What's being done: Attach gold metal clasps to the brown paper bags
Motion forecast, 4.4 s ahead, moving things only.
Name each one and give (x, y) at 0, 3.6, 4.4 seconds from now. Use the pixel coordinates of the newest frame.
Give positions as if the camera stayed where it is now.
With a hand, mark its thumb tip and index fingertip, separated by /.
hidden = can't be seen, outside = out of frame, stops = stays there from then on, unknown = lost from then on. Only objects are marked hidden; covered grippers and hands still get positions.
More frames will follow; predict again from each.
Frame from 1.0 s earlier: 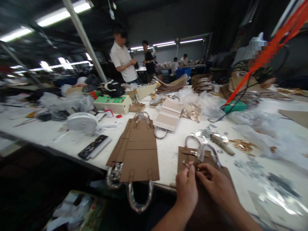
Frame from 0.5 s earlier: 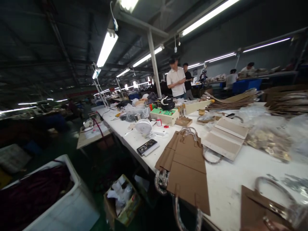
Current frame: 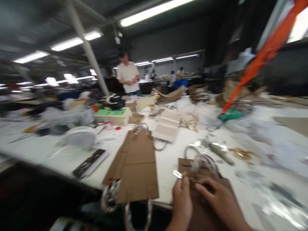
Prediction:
brown bag with gold clasp straps: (208, 204) (220, 196) (216, 219)
right hand: (199, 187)/(201, 189) (222, 171)/(220, 168) (232, 194)/(231, 193)

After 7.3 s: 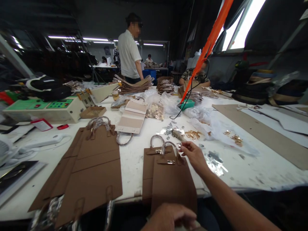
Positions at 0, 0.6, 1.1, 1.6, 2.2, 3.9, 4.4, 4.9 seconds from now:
brown bag with gold clasp straps: hidden (171, 189) (166, 187) (165, 180) (171, 196) (166, 181) hidden hidden
right hand: (181, 146)/(182, 145) (173, 160)/(171, 155) (170, 162)/(171, 156) (167, 161)/(166, 160) (162, 166)/(164, 167) (157, 164)/(156, 161) unknown

